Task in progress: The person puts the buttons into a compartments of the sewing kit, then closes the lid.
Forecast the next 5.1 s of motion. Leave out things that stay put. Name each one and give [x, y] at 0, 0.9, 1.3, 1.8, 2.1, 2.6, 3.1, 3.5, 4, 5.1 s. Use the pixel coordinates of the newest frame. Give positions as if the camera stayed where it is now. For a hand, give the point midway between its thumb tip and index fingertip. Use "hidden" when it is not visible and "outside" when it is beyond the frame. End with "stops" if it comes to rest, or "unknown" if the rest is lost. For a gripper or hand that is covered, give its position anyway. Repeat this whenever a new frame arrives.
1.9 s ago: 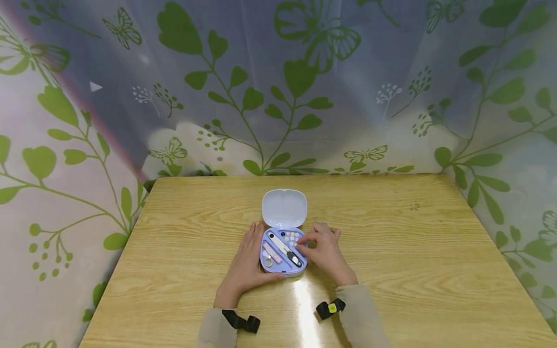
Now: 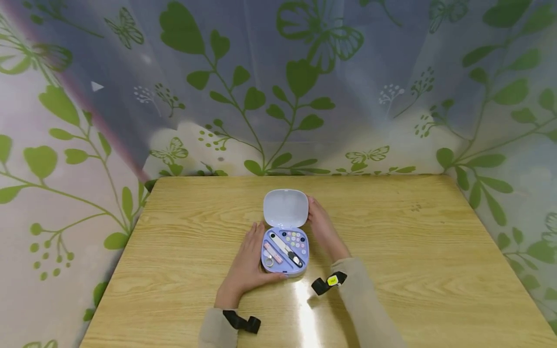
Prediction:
lavender sewing kit case with hinged lid: [285, 236] [286, 241] [285, 247] stops
right hand: [303, 196] [300, 205] [300, 217] [301, 233] [300, 241] [299, 245] [299, 245] [299, 246] [300, 245] [306, 236]

